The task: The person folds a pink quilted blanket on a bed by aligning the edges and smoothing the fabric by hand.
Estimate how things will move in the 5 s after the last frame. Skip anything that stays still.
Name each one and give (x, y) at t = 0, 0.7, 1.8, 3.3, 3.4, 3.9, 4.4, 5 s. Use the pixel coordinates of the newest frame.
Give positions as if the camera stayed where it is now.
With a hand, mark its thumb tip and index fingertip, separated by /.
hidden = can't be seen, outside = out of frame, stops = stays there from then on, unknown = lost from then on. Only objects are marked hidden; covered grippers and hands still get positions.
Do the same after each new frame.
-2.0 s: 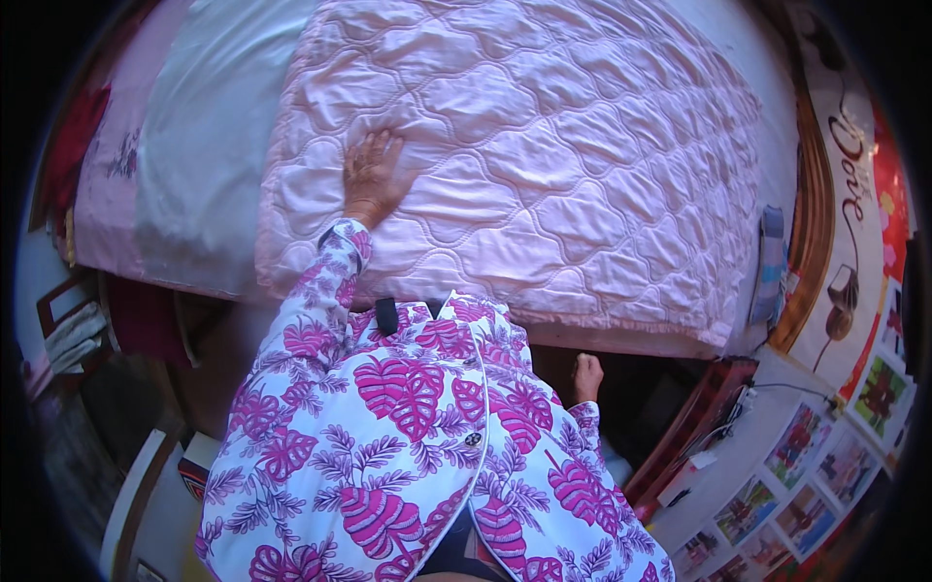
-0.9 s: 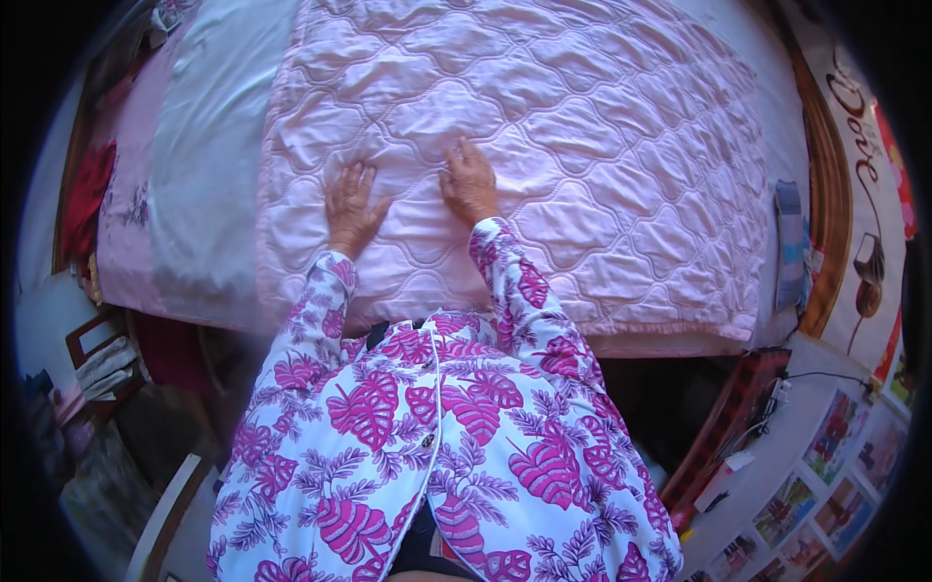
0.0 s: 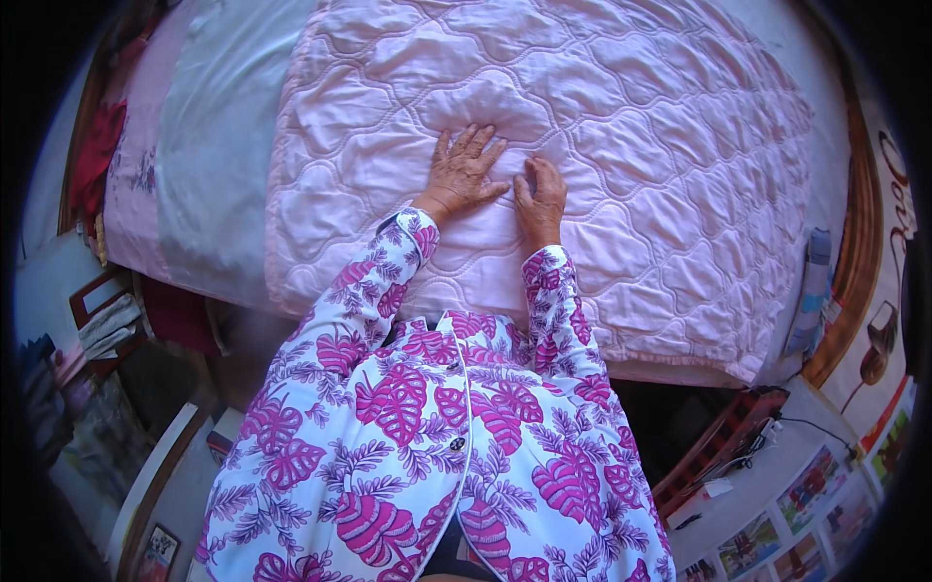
pink quilted blanket: (561, 157) (561, 157) (561, 157) (561, 157) (561, 157) (561, 157) (555, 131) (554, 130)
left hand: (503, 187)/(502, 141) (503, 188)/(502, 141) (424, 174)/(413, 129) (430, 249)/(418, 218) (423, 251)/(410, 224) (340, 241)/(321, 227) (334, 226)/(322, 218) (330, 240)/(321, 235)
right hand: (520, 177)/(528, 164) (531, 173)/(532, 174) (423, 161)/(427, 156) (451, 289)/(460, 288) (451, 297)/(453, 293) (454, 302)/(448, 287) (460, 295)/(454, 283) (462, 293)/(456, 281)

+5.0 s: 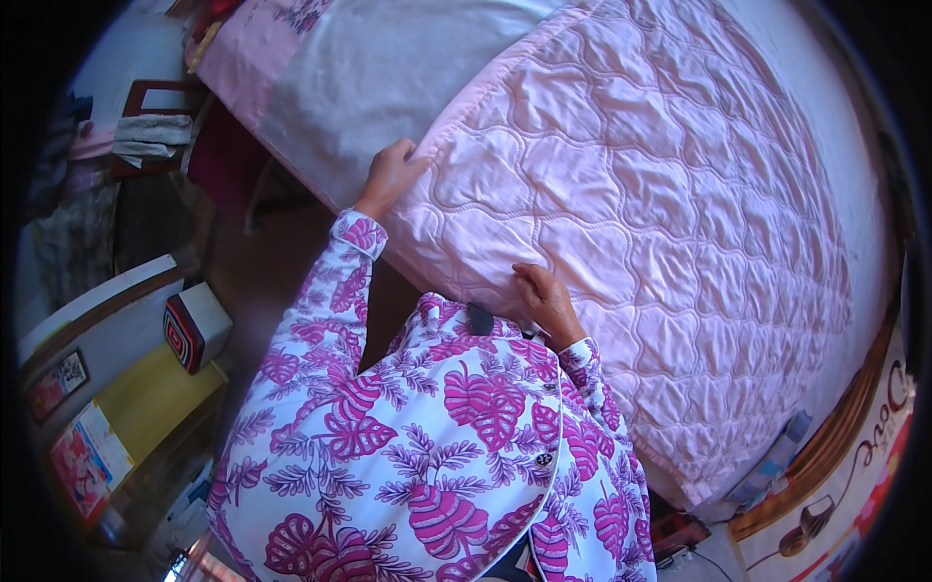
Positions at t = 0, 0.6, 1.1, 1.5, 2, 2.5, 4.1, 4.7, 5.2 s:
pink quilted blanket: (670, 201) (665, 205) (662, 210) (661, 214) (674, 223) (676, 226) (677, 233) stops
left hand: (427, 162)/(415, 153) (482, 159)/(506, 149) (473, 166)/(501, 158) (472, 171)/(499, 161) (557, 351)/(593, 302) (562, 361)/(595, 317) (551, 248)/(548, 236) (553, 249)/(550, 244) (553, 247)/(552, 247)
right hand: (521, 281)/(519, 269) (515, 229)/(515, 215) (505, 233)/(508, 231) (508, 237)/(509, 235) (557, 259)/(533, 247) (559, 266)/(537, 251) (569, 268)/(550, 254) (566, 268)/(548, 255) (561, 272)/(547, 257)

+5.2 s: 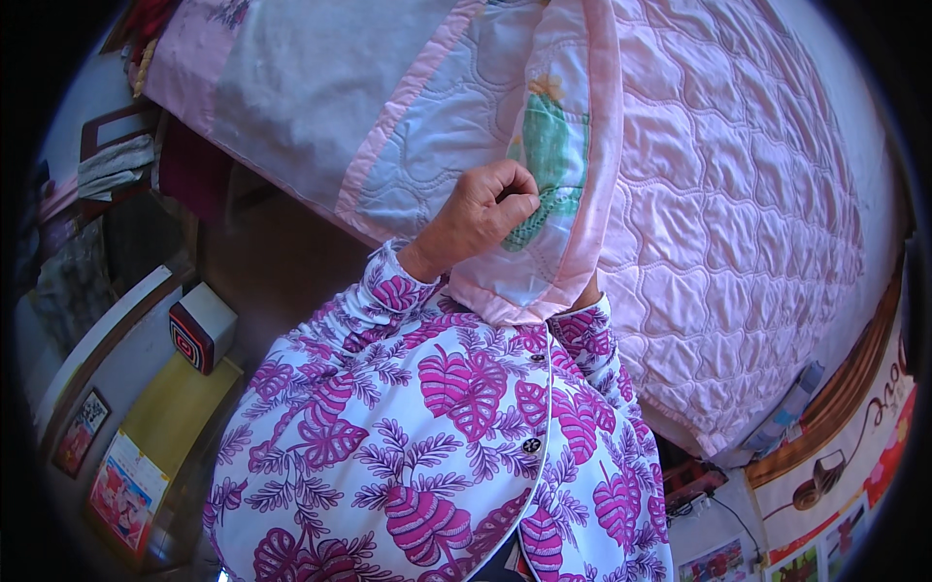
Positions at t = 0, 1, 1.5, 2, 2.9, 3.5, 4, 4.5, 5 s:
pink quilted blanket: (670, 178) (672, 179) (673, 178) (673, 177) (662, 167) (668, 184) (670, 190) (673, 199) (661, 180)

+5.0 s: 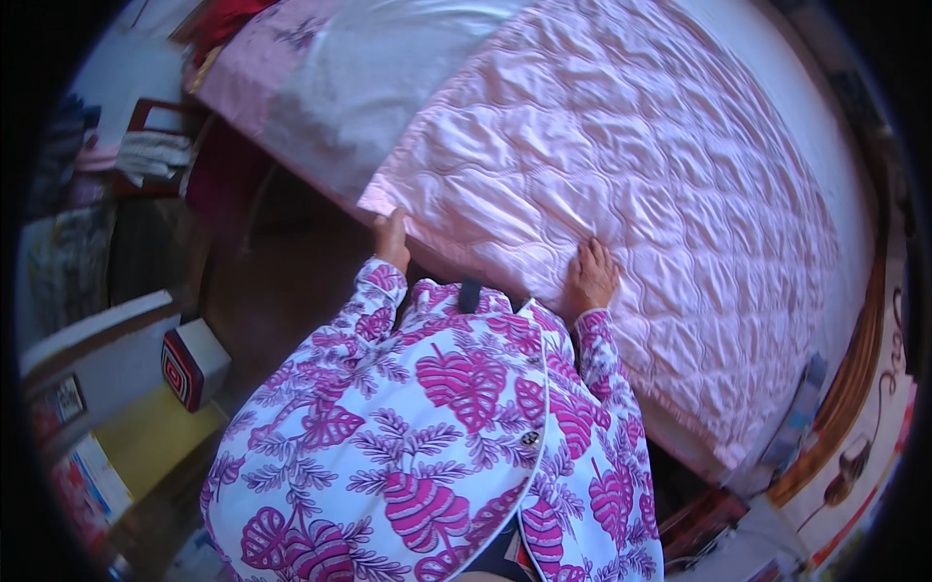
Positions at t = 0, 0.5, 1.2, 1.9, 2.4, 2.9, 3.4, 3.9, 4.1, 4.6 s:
pink quilted blanket: (641, 189) (634, 166) (612, 159) (606, 167) (596, 163) (607, 163) (623, 159) (630, 149) (629, 140) (628, 134)
left hand: (401, 205)/(403, 207) (416, 205)/(412, 201) (368, 211)/(375, 212) (356, 205)/(357, 208) (351, 199)/(362, 197) (391, 143)/(406, 134) (408, 149)/(444, 139) (448, 171)/(479, 160) (460, 183)/(494, 167) (490, 179)/(513, 183)
right hand: (577, 260)/(584, 244) (573, 256)/(580, 241) (561, 248)/(565, 239) (555, 247)/(558, 237) unknown

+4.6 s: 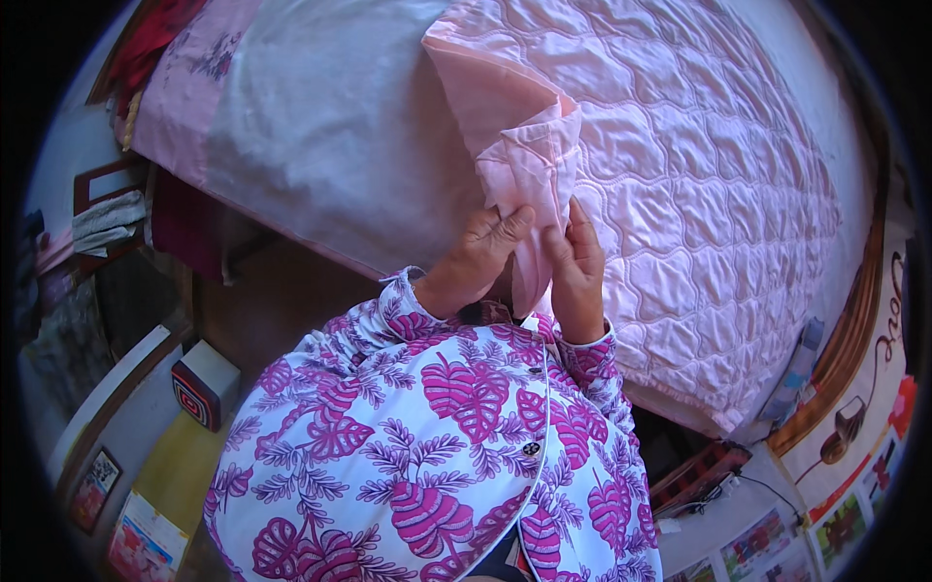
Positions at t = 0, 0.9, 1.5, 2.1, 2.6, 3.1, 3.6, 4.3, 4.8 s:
pink quilted blanket: (648, 157) (651, 164) (649, 171) (646, 172) (640, 166) (640, 166) (638, 167) (616, 168) (618, 173)
left hand: (523, 209)/(543, 210) (482, 201)/(521, 201) (486, 207)/(494, 180) (480, 208)/(494, 182) (433, 212)/(457, 185) (417, 223)/(435, 184) (396, 230)/(405, 188) (408, 236)/(405, 217) (427, 234)/(431, 216)
right hand: (557, 230)/(555, 199) (572, 228)/(548, 207) (577, 232)/(554, 212) (549, 233)/(530, 221) (560, 242)/(540, 223) (569, 248)/(550, 228) (570, 251)/(556, 228) (518, 250)/(512, 239) (456, 260)/(444, 214)

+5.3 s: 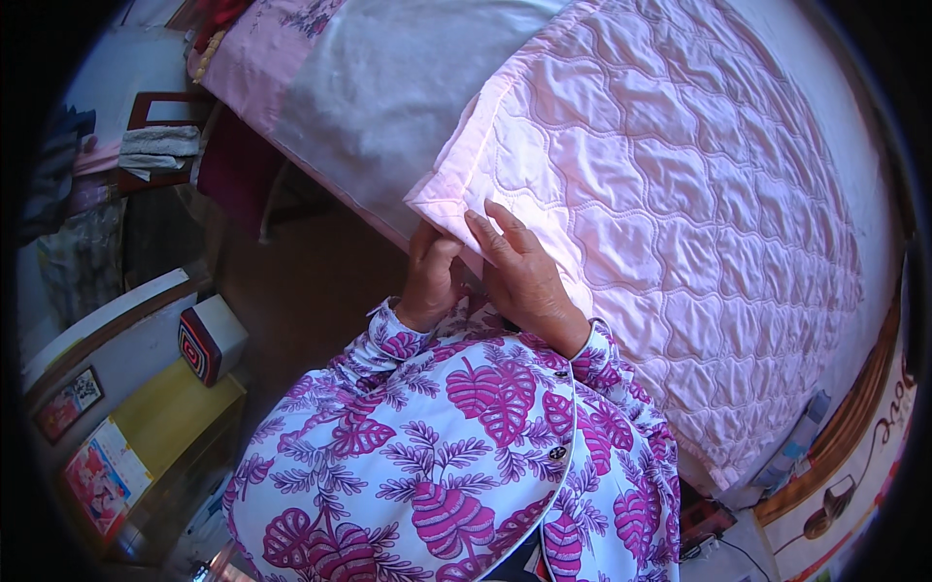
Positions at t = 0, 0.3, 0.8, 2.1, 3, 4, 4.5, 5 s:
pink quilted blanket: (673, 196) (673, 196) (669, 199) (674, 205) (710, 251) (708, 261) (715, 278) (734, 318)
left hand: (453, 229)/(468, 204) (437, 228)/(466, 202) (433, 216)/(465, 223) (423, 200)/(435, 197) (418, 198)/(420, 179) (456, 178)/(459, 186) (442, 150)/(434, 152) (522, 157)/(526, 137)
right hand: (482, 264)/(471, 216) (480, 266)/(464, 220) (483, 272)/(465, 226) (494, 300)/(477, 266) (646, 353)/(664, 347) (643, 351)/(661, 347) (643, 345)/(661, 337) (675, 366)/(685, 358)

